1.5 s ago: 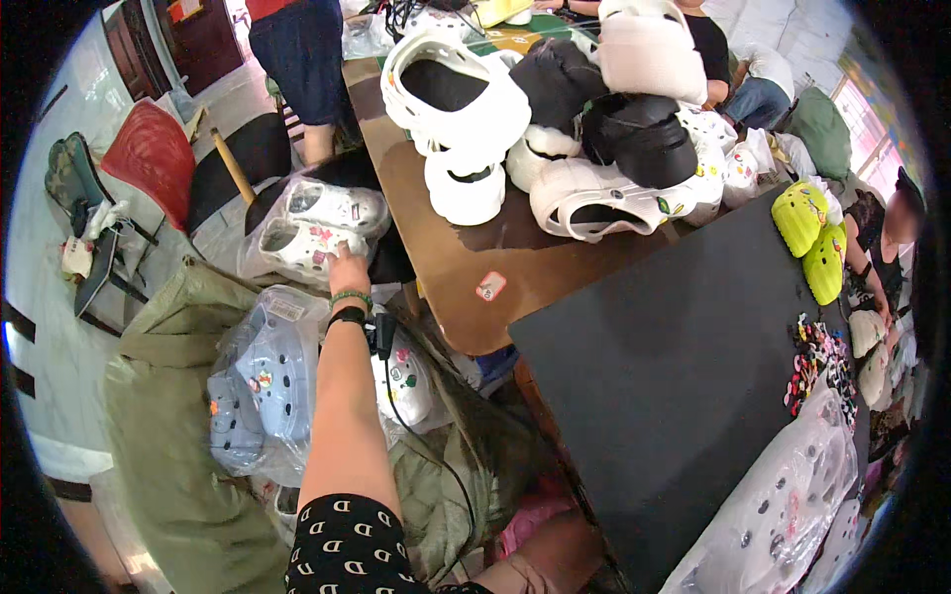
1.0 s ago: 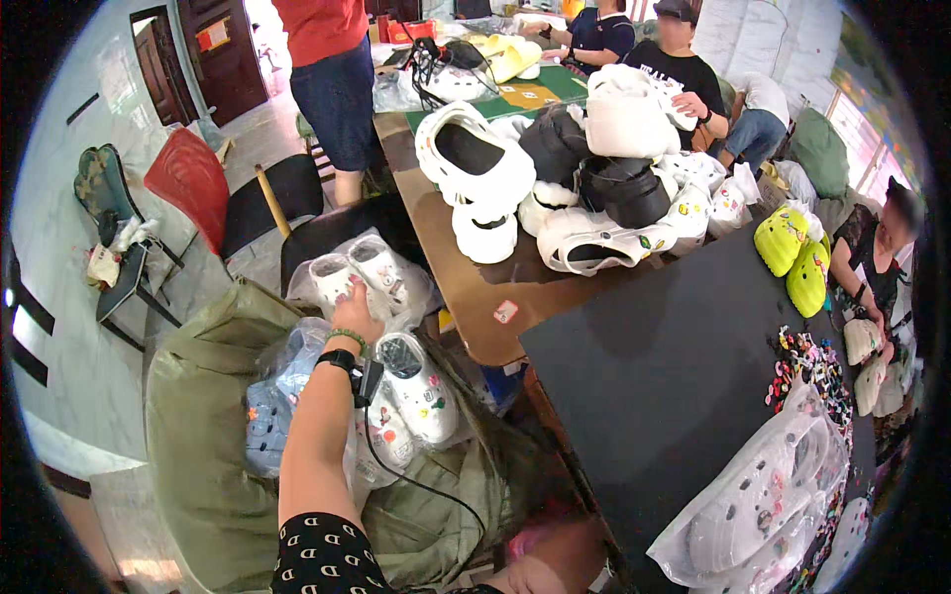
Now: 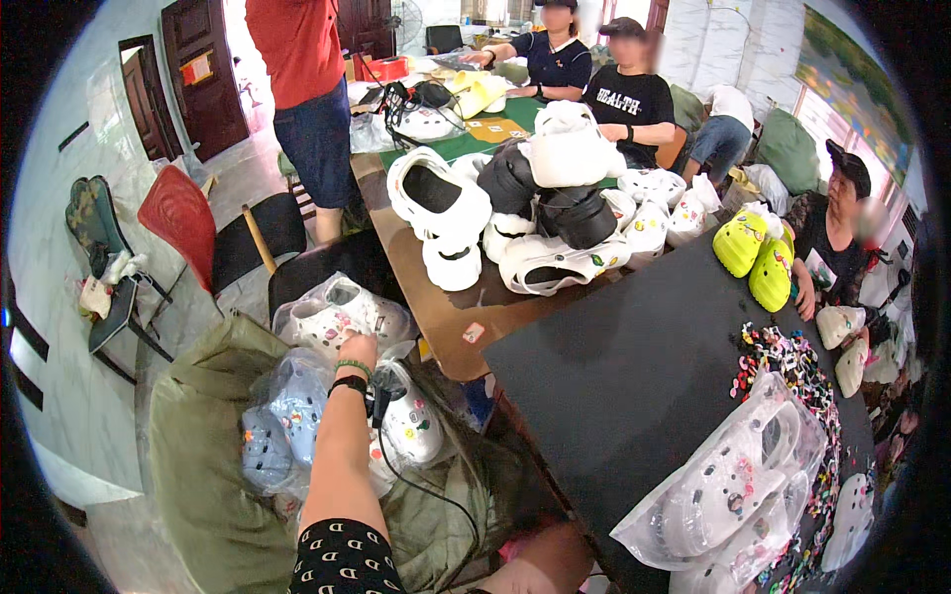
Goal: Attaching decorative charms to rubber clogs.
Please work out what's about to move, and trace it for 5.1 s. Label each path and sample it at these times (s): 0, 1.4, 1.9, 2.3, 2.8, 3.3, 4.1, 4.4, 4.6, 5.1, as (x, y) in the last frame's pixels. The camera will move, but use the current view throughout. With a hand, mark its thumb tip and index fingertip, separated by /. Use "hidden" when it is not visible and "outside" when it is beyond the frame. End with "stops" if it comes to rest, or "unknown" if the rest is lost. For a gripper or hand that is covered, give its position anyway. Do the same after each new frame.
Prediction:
white clog with pink star and rainbow charms: (324, 324) outside hidden (731, 556) (756, 577) hidden (827, 539) (805, 545) (807, 536) (804, 529)
white clog with black rectangular charm: (369, 307) hidden hidden outside outside outside outside outside outside outside
clear plastic slipper bag: (345, 316) hidden hidden outside outside outside outside (727, 580) stops
right hand: outside/(731, 575) outside/(762, 592) unknown

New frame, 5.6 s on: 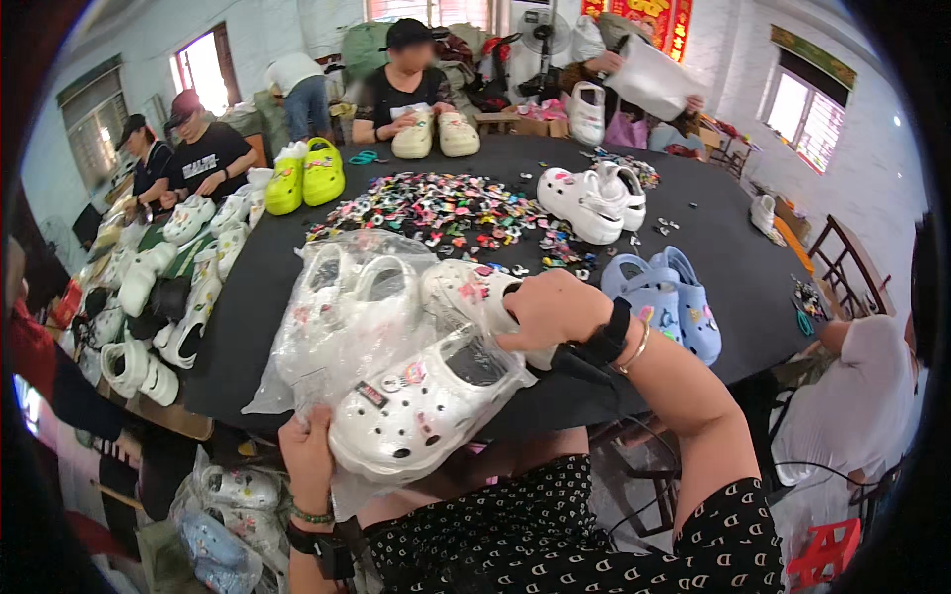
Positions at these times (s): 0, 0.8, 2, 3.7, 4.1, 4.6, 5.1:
white clog with pink star and rainbow charms: (478, 300) (518, 286) (529, 277) stops
white clog with black rectangular charm: (423, 401) (469, 361) (490, 326) stops
clear plastic slipper bag: (401, 398) (387, 400) (269, 452) (422, 473) (459, 460) (426, 398) (534, 274)
left hand: (322, 406)/(333, 416) (258, 402)/(280, 406) (137, 477)/(151, 439) (401, 464)/(368, 390) (452, 449)/(403, 355) (452, 423)/(369, 361) (500, 343)/(481, 318)
right hand: (504, 343)/(530, 316) (561, 307)/(548, 291) (517, 385)/(480, 297) (467, 489)/(397, 428) (496, 446)/(467, 417) (488, 475)/(444, 383) (553, 300)/(553, 256)

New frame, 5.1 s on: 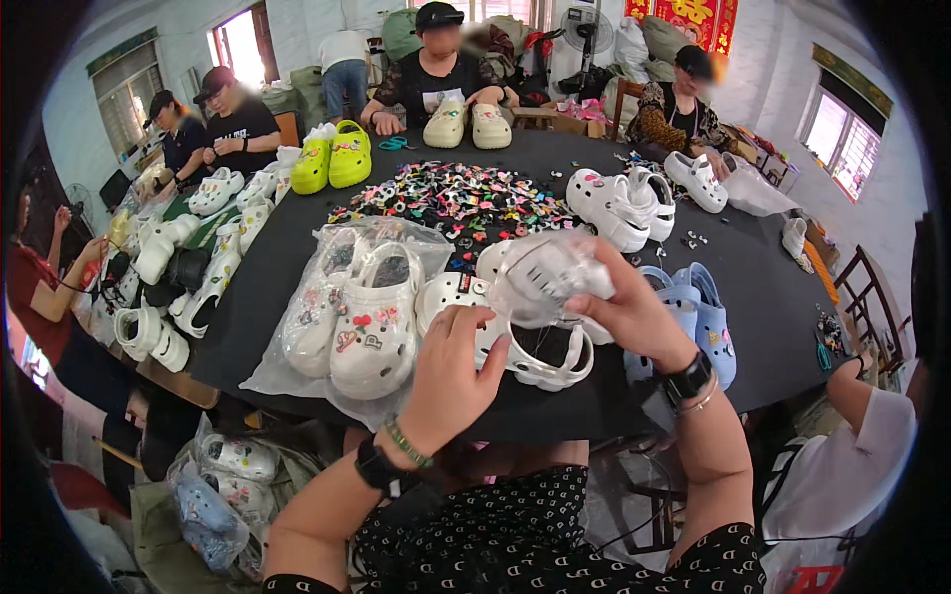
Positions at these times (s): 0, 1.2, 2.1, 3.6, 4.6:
white clog with black rectangular charm: (502, 330) (497, 323) (490, 327) (490, 327) (479, 326)
clear plastic slipper bag: (547, 279) (511, 308) (535, 313) (535, 323) (513, 308)
bagged pair of white clogs with heart charms: (354, 316) (354, 316) (345, 316) (245, 305) (238, 308)
left hand: (505, 347)/(487, 319) (495, 333)/(486, 302) (411, 292)/(379, 268) (365, 265)/(358, 245) (521, 344)/(499, 292)
right hand: (564, 308)/(569, 262) (530, 331)/(530, 271) (549, 343)/(536, 276) (553, 335)/(533, 312) (532, 315)/(501, 268)

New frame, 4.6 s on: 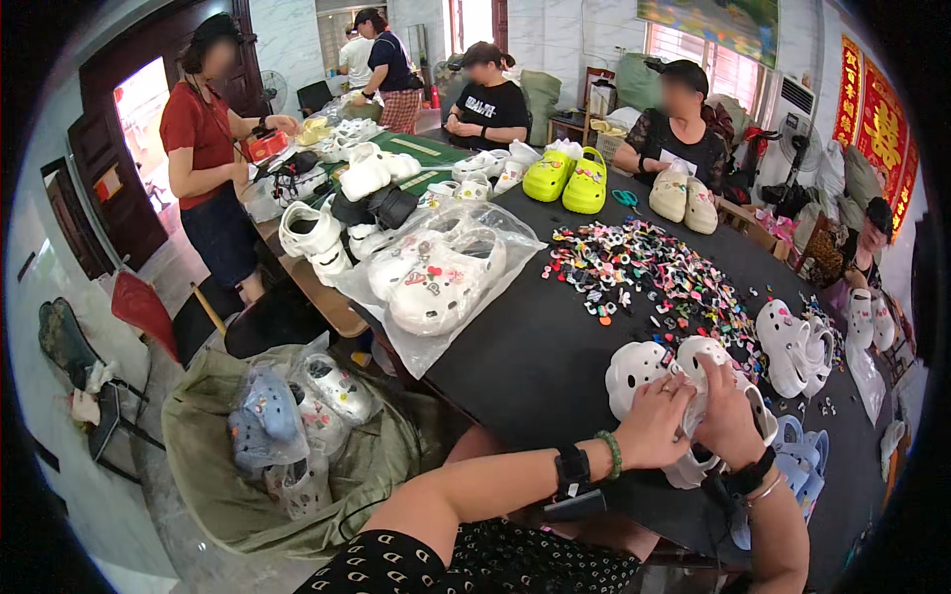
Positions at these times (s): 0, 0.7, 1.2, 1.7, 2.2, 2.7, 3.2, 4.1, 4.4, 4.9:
white clog with pink star and rainbow charms: (716, 374) (716, 374) (716, 374) (710, 389) (729, 360) (589, 399) (590, 376) (577, 392) stops
white clog with black rectangular charm: (654, 404) (660, 406) (659, 403) (665, 404) (670, 362) (509, 360) (526, 342) (553, 309) stops
clear plastic slipper bag: (692, 404) (694, 414) (687, 411) (707, 419) (687, 363) (502, 377) (517, 345) (521, 340) (532, 340) (527, 324)
left hand: (680, 437)/(688, 384) (675, 440)/(684, 388) (674, 440)/(686, 386) (683, 498)/(717, 456) (643, 441)/(655, 416) (437, 418)/(455, 402) (482, 374)/(480, 356) (507, 343)/(538, 313) (488, 335)/(544, 308) (553, 302)/(521, 304)
right hand: (702, 417)/(703, 366) (713, 424)/(714, 413) (694, 399)/(695, 368) (744, 476)/(750, 443) (727, 459)/(757, 428) (532, 468)/(548, 449) (525, 432)/(530, 397) (709, 450)/(714, 438) (706, 460)/(717, 444) (720, 446)/(726, 438)

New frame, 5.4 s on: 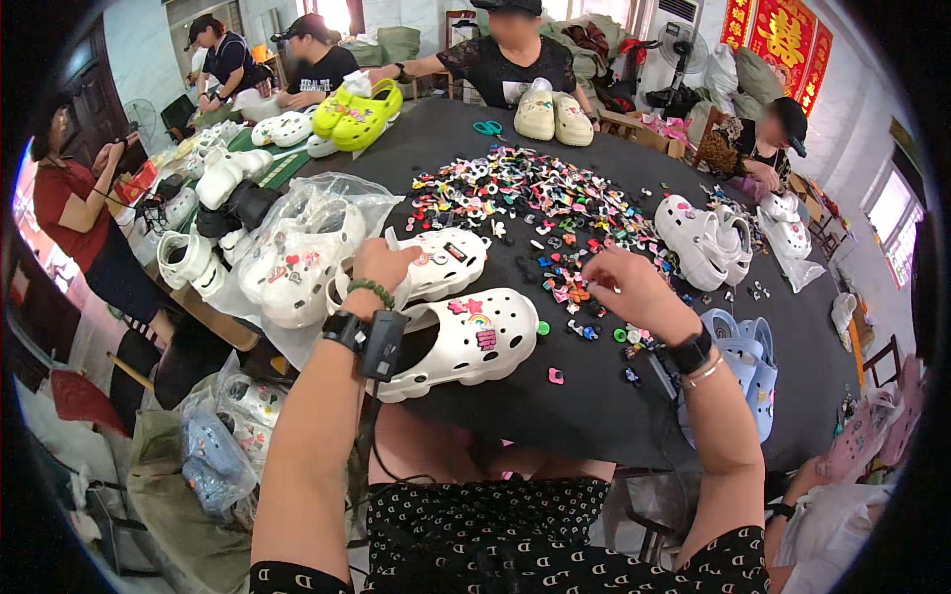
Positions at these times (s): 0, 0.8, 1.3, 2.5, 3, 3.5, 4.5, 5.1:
white clog with pink star and rainbow charms: (458, 342) (458, 342) (458, 342) (458, 342) (458, 342) (458, 342) (480, 348) (473, 344)
white clog with black rectangular charm: (423, 267) (446, 273) (444, 274) (446, 275) (444, 273) (445, 271) (434, 278) (434, 278)
clear plastic slipper bag: (380, 255) (424, 263) (428, 263) (431, 260) (429, 261) (430, 257) (397, 286) (397, 286)
small pink shoe charm: (585, 284) (486, 253) (470, 269) (469, 269) (472, 269) (468, 263) hidden hidden
left hand: (419, 253)/(391, 259) (449, 273)/(438, 266) (453, 274)/(439, 269) (448, 274)/(440, 264) (450, 272)/(440, 263) (449, 269)/(434, 262) (454, 294)/(469, 292) (470, 354)/(477, 340)
right hand: (594, 289)/(594, 277) (491, 258)/(488, 250) (476, 274)/(473, 265) (469, 274)/(462, 226) (473, 272)/(471, 238) (468, 270)/(470, 224) (623, 357)/(637, 343) (629, 348)/(631, 333)

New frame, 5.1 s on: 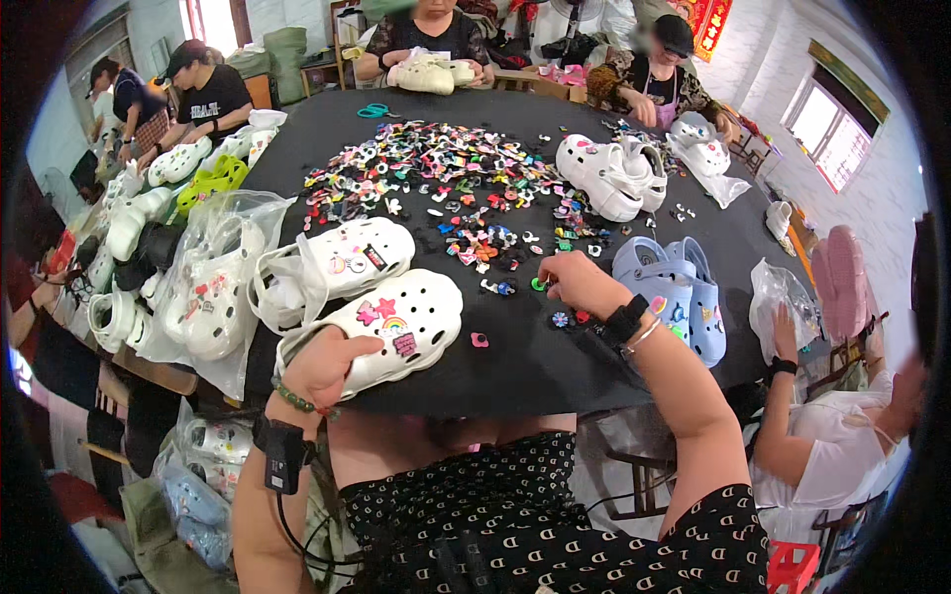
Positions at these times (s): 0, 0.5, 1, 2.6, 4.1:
white clog with pink star and rainbow charms: (380, 331) (375, 338) (374, 344) (380, 342) (366, 348)
small dark shoe charm: (545, 279) (439, 314) (423, 320) (425, 323) (415, 310)
left hand: (380, 342)/(387, 325) (391, 355)/(400, 329) (394, 358)/(401, 323) (398, 359)/(403, 321) (315, 344)/(285, 302)
right hand: (549, 296)/(547, 281) (449, 317)/(438, 305) (431, 325)/(425, 317) (430, 323)/(412, 284) (484, 345)/(479, 320)

